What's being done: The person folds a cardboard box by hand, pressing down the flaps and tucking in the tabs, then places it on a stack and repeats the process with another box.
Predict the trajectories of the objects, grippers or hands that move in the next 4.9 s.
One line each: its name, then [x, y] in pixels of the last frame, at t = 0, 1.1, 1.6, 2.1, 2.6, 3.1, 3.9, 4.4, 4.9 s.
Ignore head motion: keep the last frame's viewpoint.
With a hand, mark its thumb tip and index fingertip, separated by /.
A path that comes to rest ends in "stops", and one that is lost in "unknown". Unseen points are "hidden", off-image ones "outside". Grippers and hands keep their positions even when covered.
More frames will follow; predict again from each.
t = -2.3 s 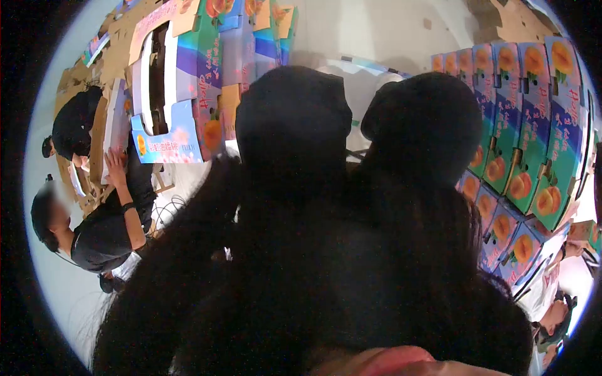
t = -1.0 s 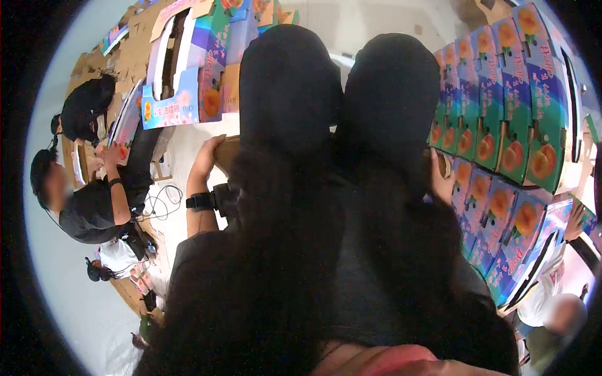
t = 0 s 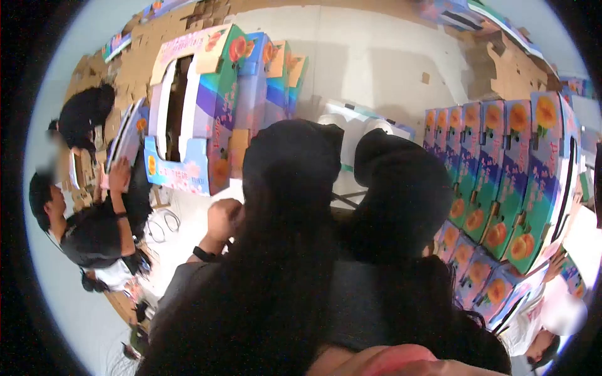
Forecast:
colorful peach-print cardboard box: [188, 108] [188, 108] [188, 108] [188, 106] [174, 121] [260, 119] [323, 146] [327, 164] [323, 201]
left hand: [244, 208]/[239, 210] [245, 207]/[239, 209] [204, 205]/[188, 201] [175, 170]/[197, 167] [164, 193]/[180, 176] [138, 256]/[140, 222] [169, 209]/[188, 192] [184, 222]/[193, 201] [217, 277]/[218, 271]
right hand: [420, 244]/[421, 239] [427, 232]/[429, 228] [447, 235]/[451, 229] [426, 235]/[431, 230] [433, 232]/[436, 234] [491, 325]/[543, 261] [438, 261]/[489, 230] [431, 267]/[482, 230] [356, 301]/[396, 277]

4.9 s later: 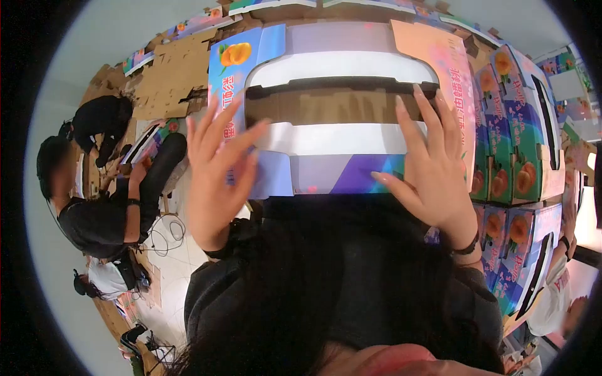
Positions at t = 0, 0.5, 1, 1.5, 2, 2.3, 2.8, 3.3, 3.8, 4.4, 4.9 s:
colorful peach-print cardboard box: [340, 107] [343, 106] [336, 103] [332, 104] [341, 111] [344, 106] [349, 90] [355, 91] [355, 115] [371, 120] [375, 108]
left hand: [247, 154]/[259, 121] [328, 157]/[335, 127] [324, 163]/[336, 130] [322, 166]/[335, 133] [331, 173]/[340, 140] [339, 170]/[346, 141] [340, 162]/[347, 132] [337, 169]/[342, 127] [244, 158]/[238, 95] [317, 46]/[326, 21] [317, 44]/[322, 29]
right hand: [382, 170]/[404, 106] [373, 171]/[379, 116] [389, 202]/[365, 131] [380, 97]/[395, 27] [425, 88]/[414, 36] [450, 112]/[436, 52] [452, 102]/[429, 52] [440, 91]/[428, 45] [408, 195]/[411, 122] [406, 209]/[399, 156] [418, 180]/[401, 150]

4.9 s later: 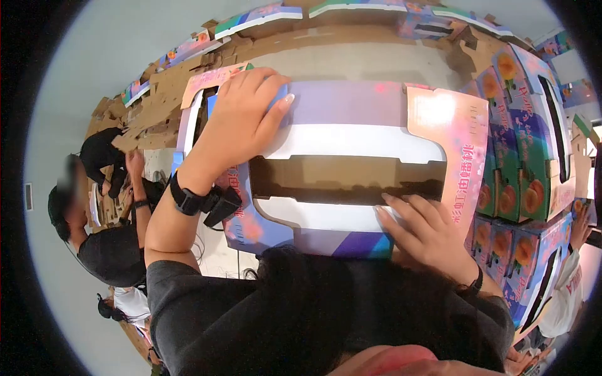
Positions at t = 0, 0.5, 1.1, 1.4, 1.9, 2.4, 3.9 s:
colorful peach-print cardboard box: [348, 179] [347, 189] [356, 153] [357, 153] hidden [557, 127] [566, 124]
colorful peach-print cardboard box: [200, 105] [200, 105] [200, 105] [200, 105] [200, 105] [200, 105] [209, 130]
left hand: [281, 102]/[286, 79] [222, 132]/[166, 62] [224, 200]/[229, 172] [221, 203]/[234, 177] [188, 211]/[210, 186] [196, 199]/[211, 184] [239, 149]/[203, 142]
right hand: [404, 235]/[384, 210] [391, 267]/[386, 236] [384, 262]/[383, 232] [372, 269]/[379, 232] unknown

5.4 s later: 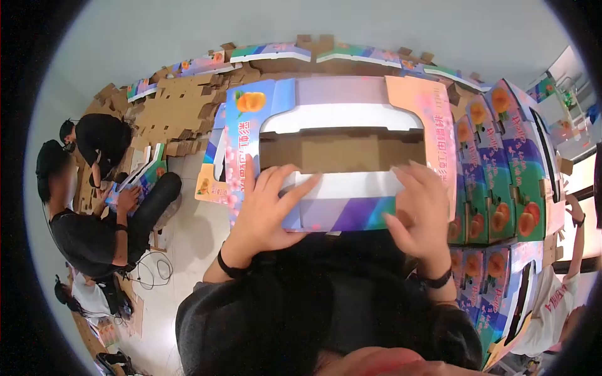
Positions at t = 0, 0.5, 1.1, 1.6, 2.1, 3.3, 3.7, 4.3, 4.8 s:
colorful peach-print cardboard box: [340, 150] [337, 151] [333, 154] [333, 155] [333, 154] [328, 140] [336, 130] [337, 141] [337, 143]
left hand: [309, 228]/[317, 180] [319, 220]/[318, 178] [323, 232]/[318, 187] [325, 234]/[323, 186] [322, 236]/[321, 186] [309, 214]/[306, 161] [295, 210]/[299, 190] [235, 139]/[237, 161] [232, 139]/[235, 162]
right hand: [379, 219]/[399, 172] [356, 219]/[377, 157] [396, 131]/[394, 72] [410, 129]/[395, 83] [412, 132]/[398, 85] [393, 121]/[381, 76] [394, 120]/[386, 83] [398, 127]/[403, 86] [402, 128]/[402, 86]

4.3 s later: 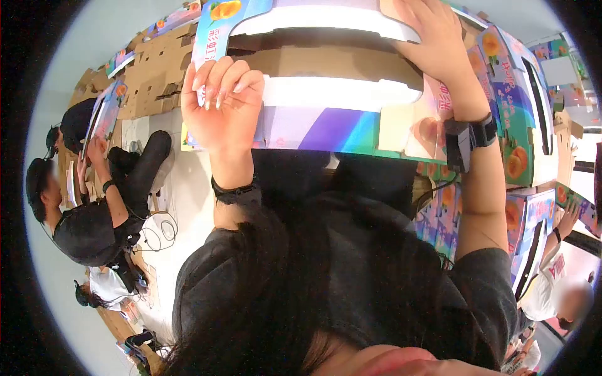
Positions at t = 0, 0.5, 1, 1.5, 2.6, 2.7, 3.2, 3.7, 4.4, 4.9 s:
colorful peach-print cardboard box: [325, 58] [324, 60] [321, 60] [308, 62] [303, 57] [307, 55] [314, 61] [321, 60] [315, 61] [321, 83]
left hand: [188, 68]/[194, 94] [185, 69]/[190, 95] [191, 68]/[196, 103] [183, 77]/[190, 108] [215, 91]/[231, 123] [216, 90]/[233, 123] [217, 109]/[233, 137] [215, 104]/[230, 137] [188, 128]/[187, 115] [148, 134]/[176, 103]
right hand: [400, 38]/outside [404, 40]/outside [403, 40]/outside [404, 36]/outside [370, 157]/[341, 81] [367, 152]/[341, 82] [375, 151]/[347, 87] [374, 144]/[350, 81] [377, 153]/[350, 85] [381, 158]/[355, 117]

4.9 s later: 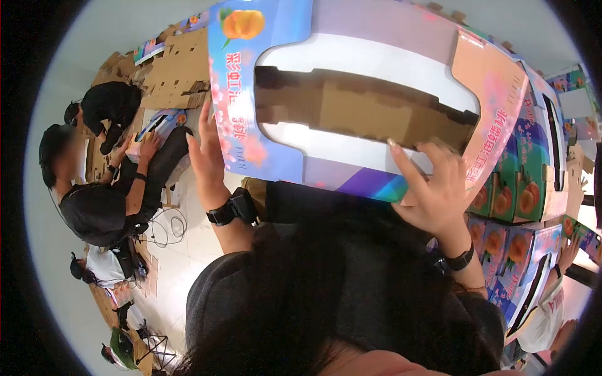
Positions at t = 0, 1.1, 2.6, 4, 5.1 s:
colorful peach-print cardboard box: [362, 108] [358, 141] [350, 155] [362, 123] [352, 112]
left hand: [179, 131]/[210, 104] [221, 154]/[230, 133] [215, 165]/[227, 144] [215, 133]/[225, 117] [207, 115]/[223, 105]
right hand: [408, 187]/[393, 147] [388, 201]/[401, 177] [384, 207]/[395, 189] [399, 184]/[408, 160] [486, 195]/[492, 158]

